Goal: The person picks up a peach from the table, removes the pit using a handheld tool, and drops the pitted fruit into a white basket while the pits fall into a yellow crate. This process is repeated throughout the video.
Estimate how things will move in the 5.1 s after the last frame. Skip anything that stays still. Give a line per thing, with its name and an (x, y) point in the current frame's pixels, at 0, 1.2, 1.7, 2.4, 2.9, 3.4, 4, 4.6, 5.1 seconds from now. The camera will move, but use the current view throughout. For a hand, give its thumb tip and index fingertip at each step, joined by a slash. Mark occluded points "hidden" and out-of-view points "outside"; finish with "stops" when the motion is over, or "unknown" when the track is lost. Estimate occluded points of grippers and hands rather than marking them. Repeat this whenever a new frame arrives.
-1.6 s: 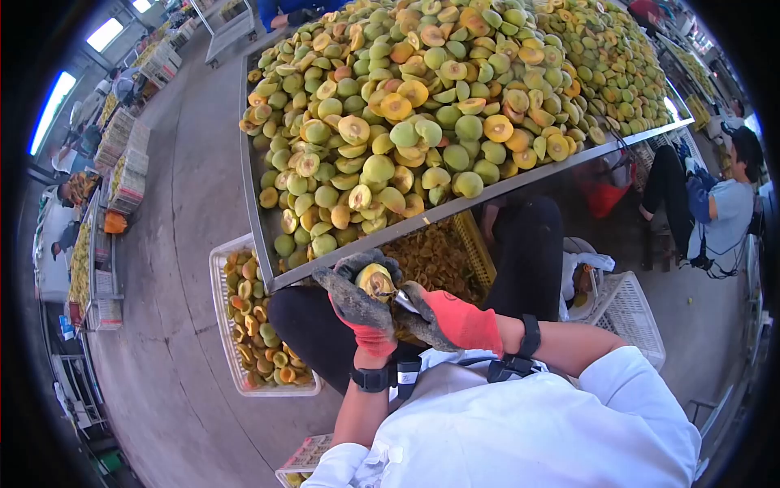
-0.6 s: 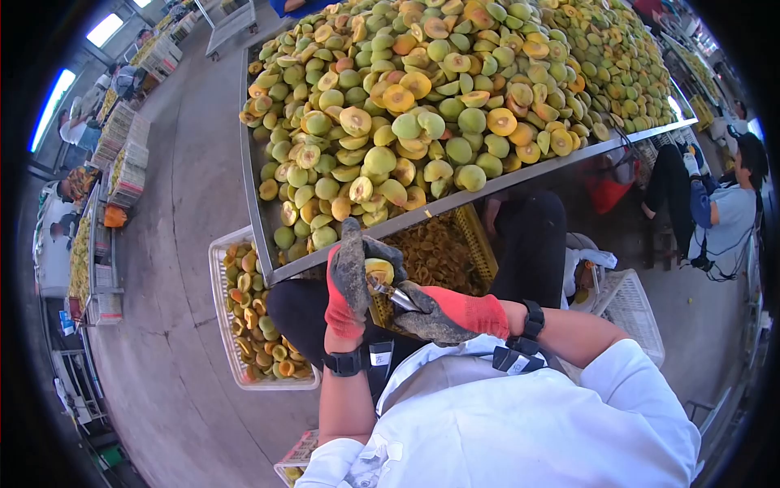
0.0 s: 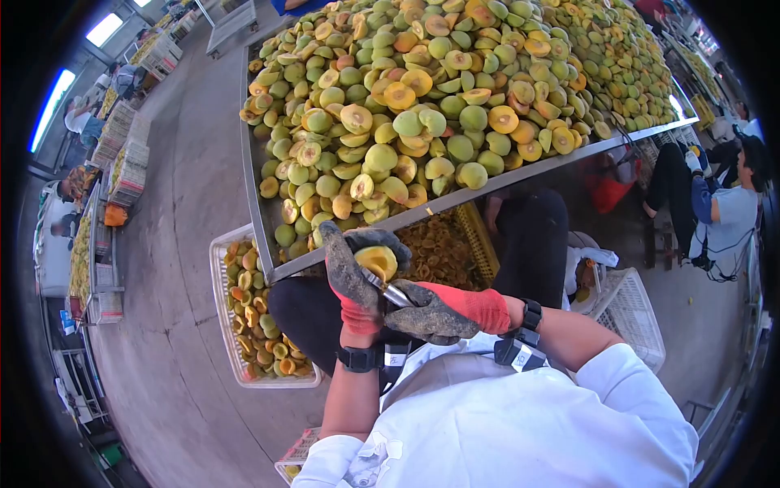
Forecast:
metal loop pitting tool: (390, 292) (424, 242) (418, 255) (443, 252) (437, 260) (391, 253) (382, 278) (397, 243) (415, 262)
yellow-green peach half: (375, 262) (386, 255) (393, 265) (236, 312) hidden hidden hidden hidden hidden
orange peach half: hidden hidden hidden hidden hidden (330, 252) (357, 266) (373, 228) (375, 271)
left hand: (327, 232)/(382, 244) (390, 256)/(389, 236) (396, 267)/(397, 250) (236, 309)/(227, 293) (354, 212)/(333, 190) (288, 233)/(340, 229) (304, 244)/(362, 246) (387, 248)/(369, 206) (385, 279)/(387, 260)
right hand: (395, 324)/(386, 316) (428, 264)/(426, 251) (432, 267)/(425, 269) (462, 249)/(449, 249) (454, 252)/(438, 265) (407, 267)/(397, 267) (389, 283)/(387, 298) (399, 269)/(388, 272) (426, 274)/(421, 273)

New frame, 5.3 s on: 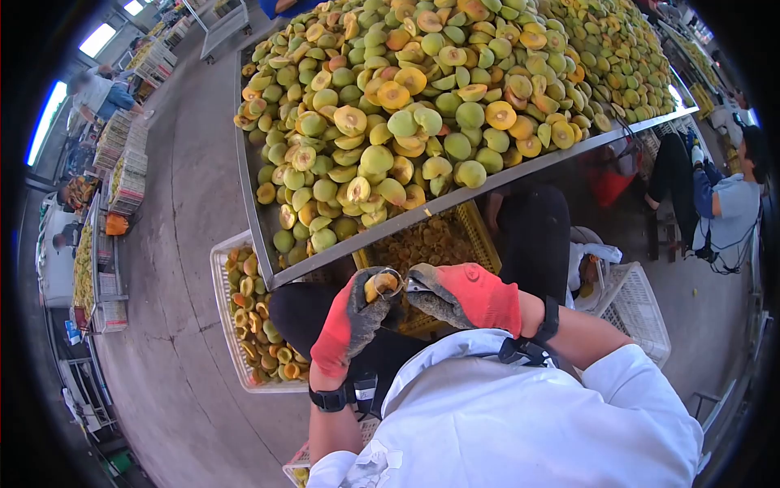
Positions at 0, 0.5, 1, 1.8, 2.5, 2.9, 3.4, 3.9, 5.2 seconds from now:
metal loop pitting tool: (406, 285) (416, 281) (431, 267) (435, 249) (391, 262) (387, 275) (390, 281) (393, 287) (386, 283)
orange peach half: (380, 287) (390, 287) (385, 287) (365, 278) (353, 257) (356, 270) (368, 270) stops
left hand: (390, 297)/(389, 275) (393, 304)/(392, 284) (388, 302)/(389, 277) (379, 287)/(376, 259) (324, 239)/(367, 241) (319, 246)/(375, 254) (338, 260)/(362, 259) (336, 263)/(359, 261) (344, 240)/(386, 258)
right hand: (424, 297)/(416, 285) (443, 294)/(434, 279) (456, 283)/(447, 268) (455, 242)/(440, 255) (412, 281)/(404, 276) (406, 292)/(406, 280) (405, 280)/(396, 298) (404, 298)/(398, 298) (394, 309)/(400, 311)

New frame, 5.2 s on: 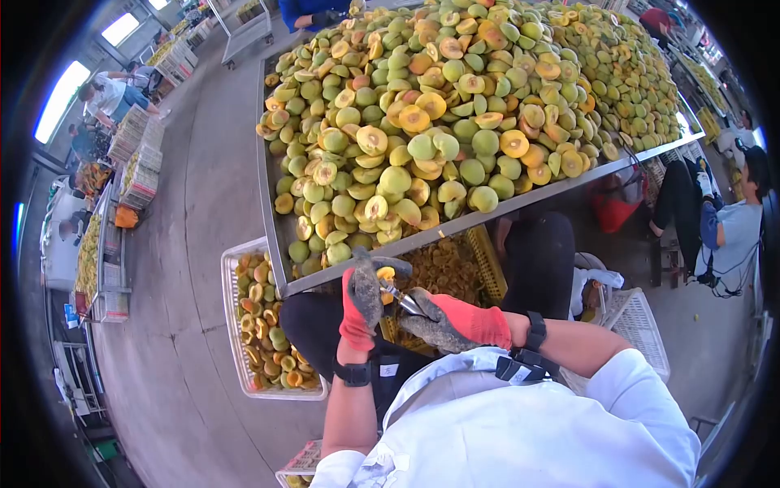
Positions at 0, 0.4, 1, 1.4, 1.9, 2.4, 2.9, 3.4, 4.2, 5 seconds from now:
metal loop pitting tool: (401, 298) (398, 297) (388, 305) (391, 297) (424, 295) (389, 294) (384, 298) (401, 298) (441, 281) (393, 271)
orange peach half: (385, 282) (382, 278) (371, 282) (376, 272) (340, 265) (363, 278) (369, 285) (351, 269) hidden hidden
left hand: (364, 255)/(402, 275) (356, 252)/(400, 267) (329, 265)/(379, 262) (340, 256)/(387, 260) (304, 258)/(344, 243) (337, 267)/(355, 258) (330, 269)/(365, 263) (346, 261)/(344, 242) (269, 265)/(260, 255) (305, 243)/(328, 228)
right hand: (407, 322)/(413, 325) (400, 321)/(404, 324) (391, 323)/(382, 329) (393, 321)/(384, 320) (434, 291)/(422, 308) (400, 313)/(397, 308) (396, 309)/(387, 314) (411, 314)/(405, 327) (456, 280)/(452, 282) (407, 290)/(403, 284)

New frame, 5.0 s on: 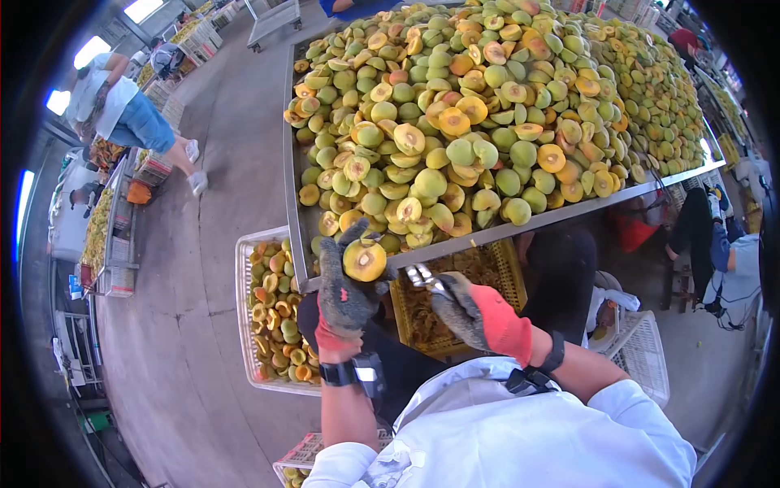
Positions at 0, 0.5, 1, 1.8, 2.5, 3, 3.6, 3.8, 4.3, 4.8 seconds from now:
metal loop pitting tool: (429, 281) (425, 285) (440, 279) (419, 314) (415, 316) (414, 323) (415, 320) (422, 314) (431, 267) (458, 283)
yellow peach half: (364, 260) (398, 278) (389, 287) (398, 300) (400, 296) (402, 304) (409, 299) (412, 291) (413, 279) (415, 291)
left hand: (340, 245)/(365, 230) (378, 275)/(393, 247) (379, 302)/(375, 257) (350, 288)/(397, 275) (351, 262)/(413, 278) (358, 269)/(420, 290) (370, 272)/(411, 278) (375, 260)/(420, 268) (393, 270)/(406, 244) (418, 294)/(417, 274)
right hand: (443, 302)/(438, 295) (440, 307)/(439, 299) (447, 305)/(447, 296) (428, 337)/(426, 322) (427, 316)/(409, 331) (418, 340)/(413, 345) (425, 334)/(409, 333) (426, 340)/(415, 327) (450, 281)/(438, 294) (467, 296)/(458, 291)

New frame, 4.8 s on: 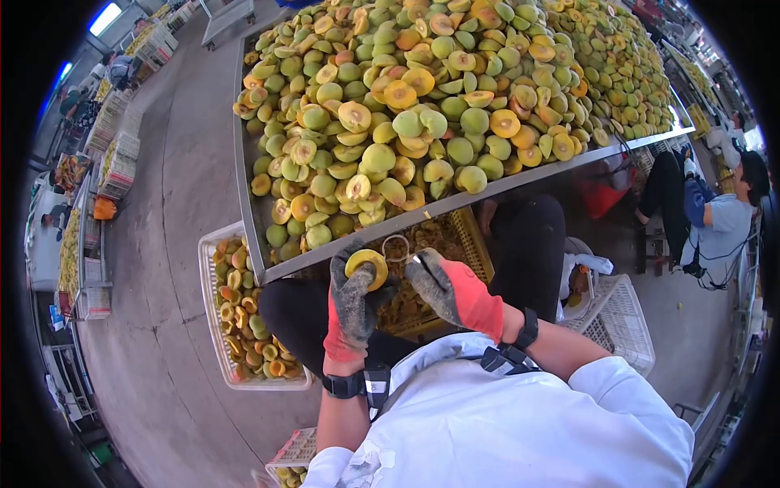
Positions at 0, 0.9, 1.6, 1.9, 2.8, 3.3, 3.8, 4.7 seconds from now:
metal loop pitting tool: (411, 256) (445, 247) (453, 247) (405, 248) (375, 284) (379, 291) (380, 300) (373, 304)
yellow peach half: (366, 268) (226, 315) hidden hidden hidden hidden hidden hidden
yellow-orange peach half: (302, 206) (302, 206) (296, 229) (292, 243) (350, 273) (357, 270) (362, 282) (353, 285)
left hand: (369, 270)/(367, 250) (234, 310)/(220, 302) (298, 216)/(283, 209) (275, 231)/(287, 212) (302, 257)/(339, 241) (305, 244)/(352, 244) (328, 240)/(373, 262) (296, 276)/(361, 262)
right hand: (421, 269)/(412, 265) (454, 254)/(447, 258) (470, 243)/(458, 250) (418, 269)/(414, 260) (393, 300)/(387, 293) (388, 321)/(386, 307) (391, 319)/(385, 318) (387, 328)/(380, 327)

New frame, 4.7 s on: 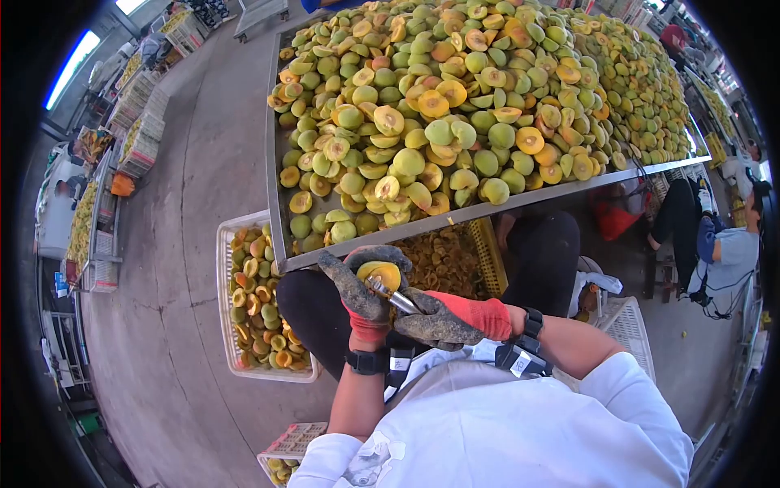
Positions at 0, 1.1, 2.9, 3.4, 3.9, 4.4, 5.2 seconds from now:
metal loop pitting tool: (396, 298) (407, 297) (476, 279) (415, 232) (411, 261) (413, 267) (417, 291)
yellow-orange peach half: (379, 277) (376, 260) hidden hidden hidden hidden hidden
greenish peach half: hidden hidden hidden (346, 252) (380, 252) (382, 259) (395, 265)
left hand: (326, 263)/(388, 257) (331, 249)/(381, 244) (377, 201)/(377, 189) (324, 236)/(353, 232) (336, 238)/(384, 225) (344, 242)/(386, 235) (354, 240)/(399, 253)
right hand: (408, 322)/(400, 320) (422, 315)/(422, 304) (487, 269)/(474, 274) (447, 250)/(427, 254) (420, 290)/(421, 275) (429, 290)/(432, 277) (424, 306)/(421, 317)

